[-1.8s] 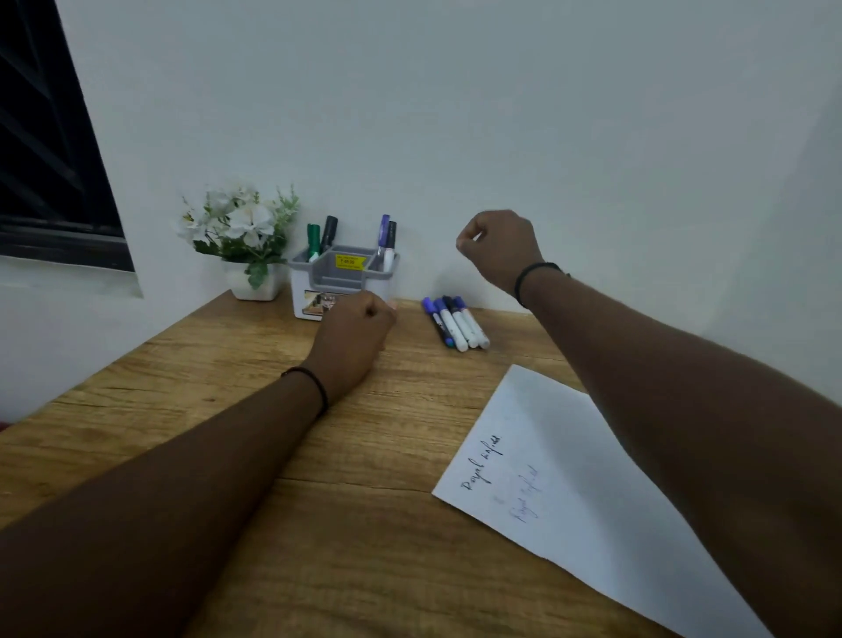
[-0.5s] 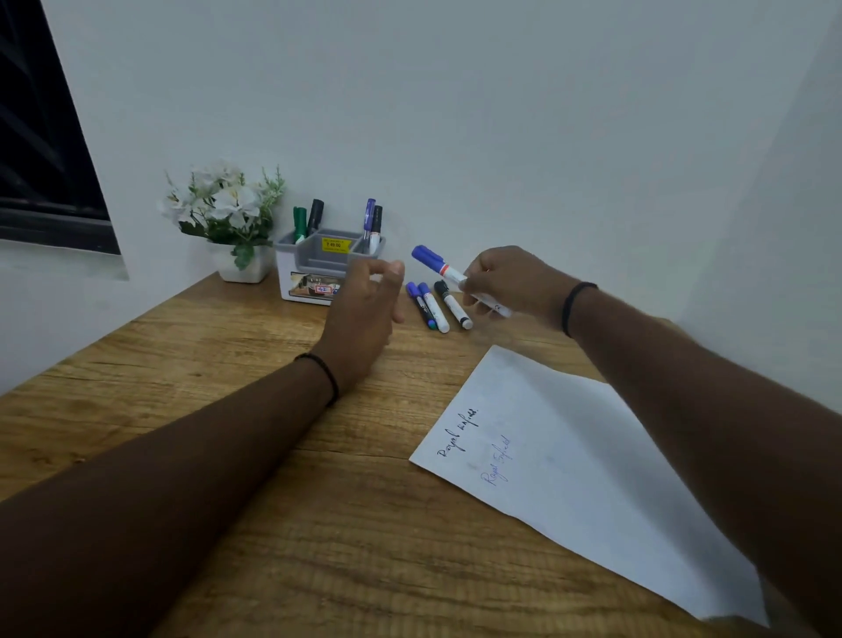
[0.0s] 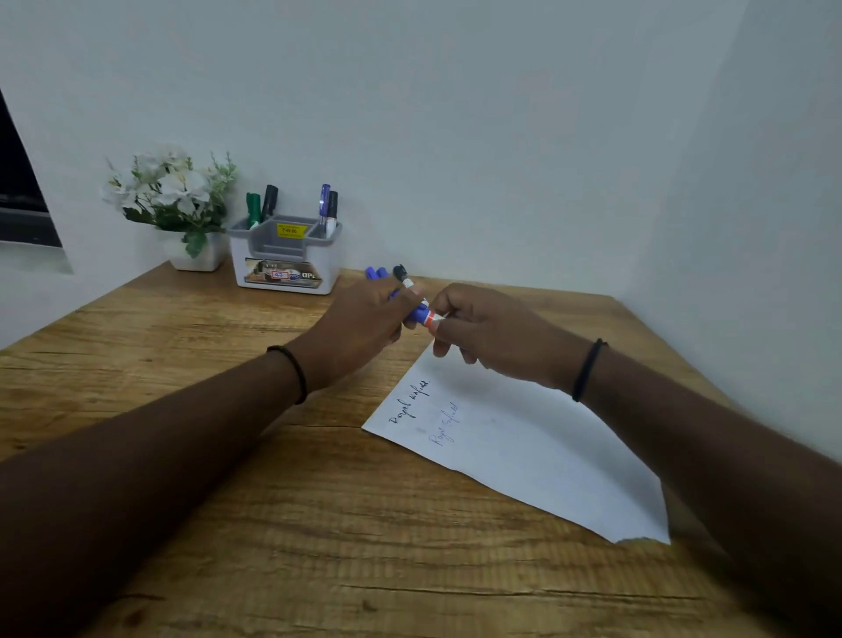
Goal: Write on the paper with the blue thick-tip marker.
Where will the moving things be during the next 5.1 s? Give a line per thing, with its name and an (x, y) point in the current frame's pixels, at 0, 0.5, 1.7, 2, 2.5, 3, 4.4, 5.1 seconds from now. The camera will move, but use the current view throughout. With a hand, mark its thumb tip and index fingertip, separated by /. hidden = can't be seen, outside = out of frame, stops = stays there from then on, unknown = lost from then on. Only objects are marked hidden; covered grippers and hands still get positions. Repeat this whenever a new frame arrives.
white marker with blue tip and red label: (441, 326) (433, 316) (522, 336) (504, 333) (512, 330) (510, 341) stops
blue marker cap: (418, 314) (415, 316) (409, 363) (408, 367) stops
left hand: (417, 278)/(417, 319) (427, 270)/(411, 318) (426, 358)/(446, 353) (432, 367)/(445, 354) stops
right hand: (434, 321)/(436, 334) (418, 295)/(468, 335) (477, 356)/(470, 358) (465, 361)/(478, 361) (473, 353)/(477, 357) (475, 364)/(477, 362) (478, 369)/(494, 364) (470, 363)/(473, 366)

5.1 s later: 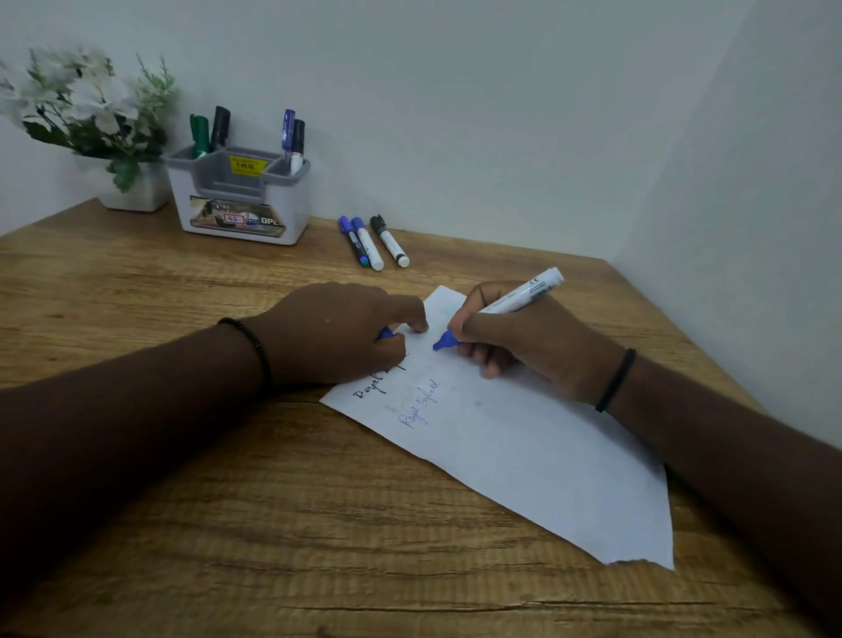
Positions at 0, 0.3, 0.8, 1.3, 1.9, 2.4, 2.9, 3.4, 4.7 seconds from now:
white marker with blue tip and red label: (500, 308) (507, 309) (517, 301) (522, 302) (512, 303) (515, 298) (513, 294) (504, 291) (525, 282)
right hand: (454, 328)/(458, 332) (462, 332)/(483, 335) (472, 323)/(496, 328) (473, 316)/(475, 324) (470, 323)/(482, 328) (473, 318)/(491, 322) (473, 313)/(488, 320) (468, 309)/(478, 315) (477, 305)/(485, 297)

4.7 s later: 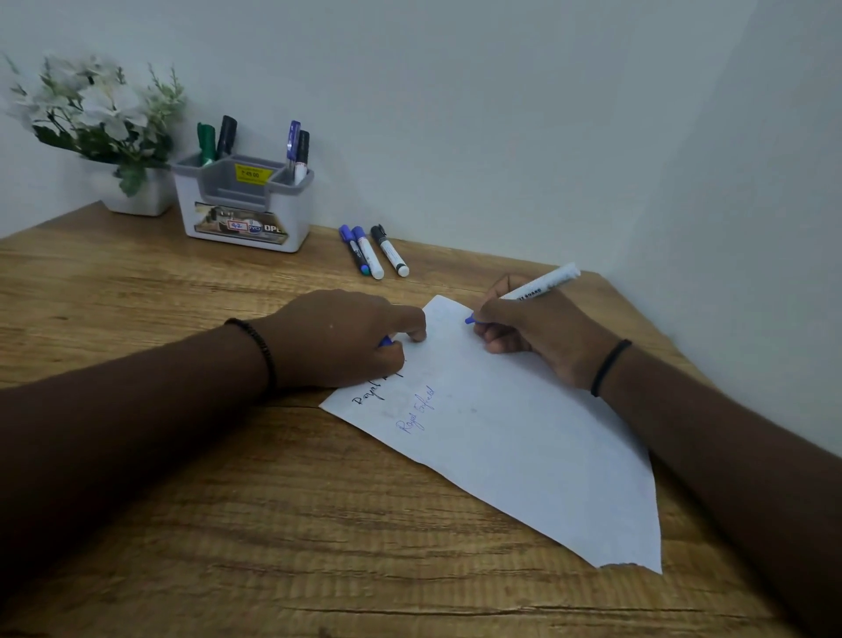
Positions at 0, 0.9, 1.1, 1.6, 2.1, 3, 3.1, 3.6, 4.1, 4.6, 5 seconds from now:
white marker with blue tip and red label: (522, 293) (513, 292) (520, 290) (509, 287) (522, 284) (528, 287) (536, 287) (531, 286) (531, 290) (529, 291) (483, 279)
blue marker cap: (385, 342) (385, 342) (386, 342) (385, 342) (385, 342) (385, 342) (386, 342) (384, 342) (385, 341) (385, 342) (354, 268)
left hand: (407, 340)/(429, 330) (405, 341)/(427, 331) (406, 342)/(427, 332) (404, 342)/(426, 331) (406, 342)/(428, 333) (407, 340)/(431, 331) (409, 342)/(431, 331) (407, 342)/(432, 330) (408, 342)/(430, 328) (407, 344)/(428, 333) (335, 178)/(383, 267)
right hand: (475, 315)/(484, 307) (470, 314)/(486, 315) (477, 314)/(495, 316) (468, 305)/(481, 310) (482, 306)/(497, 310) (488, 311)/(503, 310) (498, 311)/(513, 310) (492, 311)/(504, 310) (492, 304)/(502, 310) (499, 303)/(508, 307) (467, 270)/(449, 270)

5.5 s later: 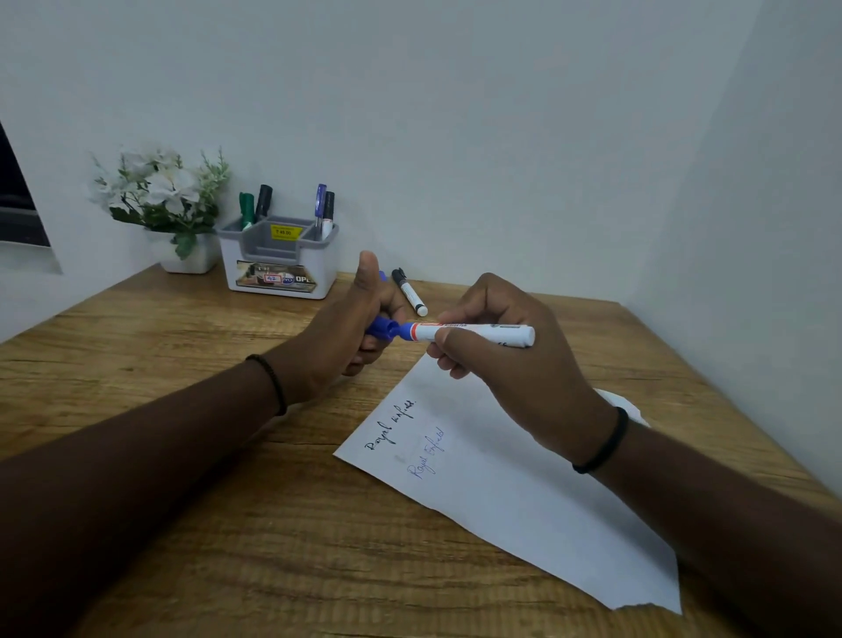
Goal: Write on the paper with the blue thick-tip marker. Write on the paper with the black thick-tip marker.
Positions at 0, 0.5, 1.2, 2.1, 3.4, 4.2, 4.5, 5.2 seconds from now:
white marker with blue tip and red label: (464, 334) (442, 352) (397, 359) (326, 176) (324, 233) stops
blue marker cap: (383, 329) (389, 344) (366, 317) (334, 133) (329, 220) stops
white marker with black tip: (412, 295) (412, 295) (412, 295) (412, 295) (412, 295) (412, 295) (411, 288) (432, 345)
black marker cap: (399, 276) (399, 276) (399, 276) (399, 276) (399, 276) (399, 276) (396, 271) (404, 339)
left hand: (370, 251)/(406, 327) (385, 268)/(396, 344) (372, 251)/(375, 290) (270, 262)/(278, 285) (284, 259)/(288, 289) (350, 288)/(347, 313) (350, 285)/(343, 308) (406, 292)/(387, 361)
right hand: (437, 331)/(445, 336) (410, 341)/(433, 360) (384, 352)/(385, 335) (324, 186)/(339, 121) (317, 189)/(329, 187) (399, 271)/(417, 278) (411, 280)/(424, 284) (412, 345)/(416, 350)

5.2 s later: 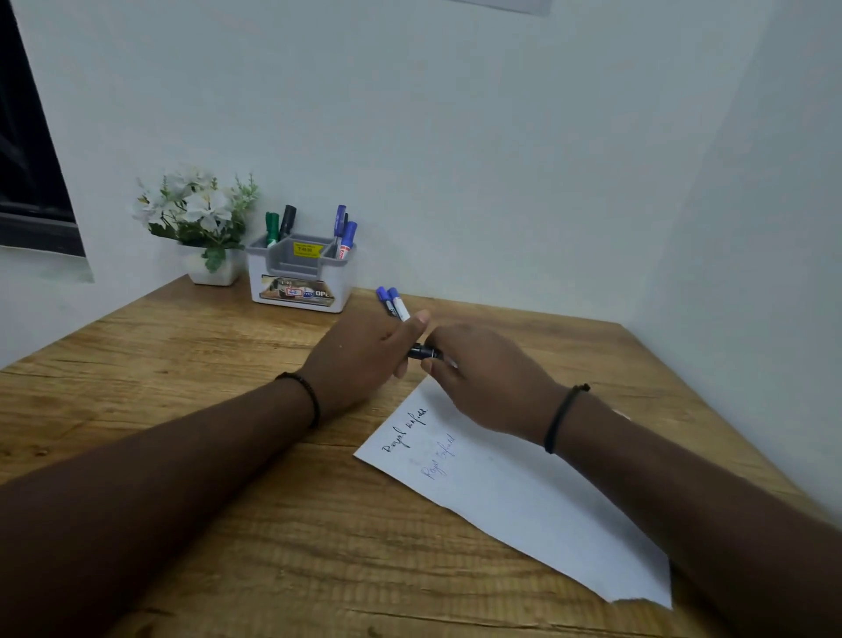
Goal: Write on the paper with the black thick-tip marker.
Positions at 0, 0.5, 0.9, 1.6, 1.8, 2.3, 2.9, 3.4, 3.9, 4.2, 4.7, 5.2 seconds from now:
white marker with black tip: (445, 358) (426, 347) (499, 360) (524, 425) (532, 432) (529, 435) (536, 436) (540, 428) (537, 421) (543, 418) (541, 414) (553, 401)
black marker cap: (418, 351) (404, 342) (393, 335) hidden hidden hidden hidden hidden hidden hidden hidden hidden
left hand: (422, 308)/(402, 371) (415, 300)/(395, 343) (397, 291)/(379, 345) (453, 377)/(437, 377) (449, 378)/(434, 378) (450, 379)/(435, 377) (452, 380)/(437, 380) stops
right hand: (426, 357)/(429, 362) (404, 343)/(445, 372) (494, 370)/(470, 338) (484, 435)/(454, 441) (473, 460)/(476, 459) (470, 463)/(488, 467) (478, 465)/(495, 469) (480, 462)/(499, 465) (479, 447)/(498, 456) (488, 455)/(513, 455) (485, 445)/(499, 446) (491, 424)/(502, 421)

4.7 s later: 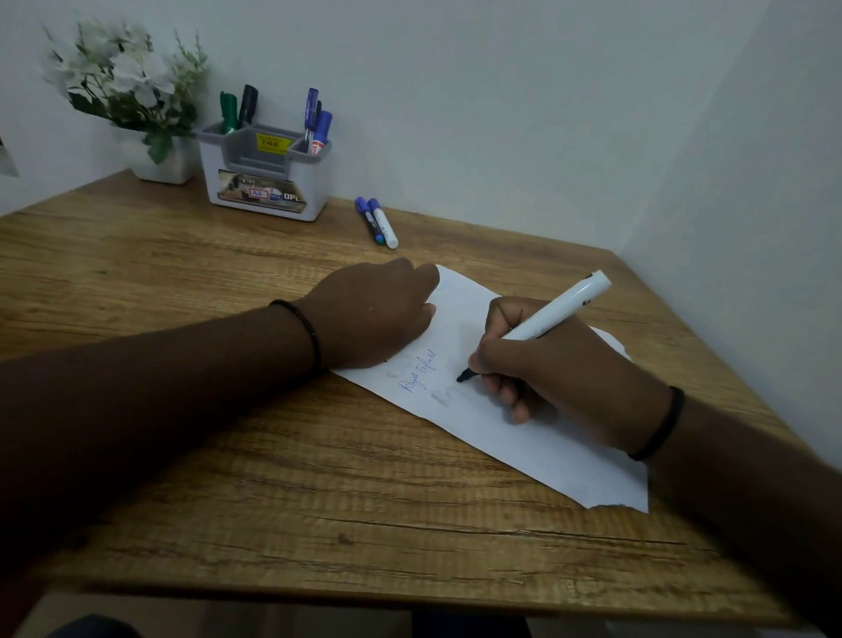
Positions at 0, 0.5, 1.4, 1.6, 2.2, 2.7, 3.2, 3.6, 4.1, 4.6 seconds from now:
white marker with black tip: (535, 325) (550, 311) (544, 313) (540, 313) (542, 307) (540, 303) (545, 300) (540, 296) (543, 290) (562, 261)
left hand: (436, 300)/(421, 297) (436, 300)/(420, 298) (436, 299)/(420, 298) (435, 298)/(419, 296) (434, 300)/(418, 299) (435, 299)/(419, 299) (438, 301)/(419, 301) (437, 302)/(421, 301) (435, 299)/(420, 297) (398, 160)/(423, 246)
right hand: (471, 358)/(486, 359) (479, 337)/(491, 334) (485, 345)/(510, 343) (482, 341)/(499, 339) (483, 334)/(503, 335) (481, 330)/(500, 330) (483, 321)/(499, 324) (480, 319)/(492, 319) (486, 310)/(506, 311) (539, 251)/(495, 246)

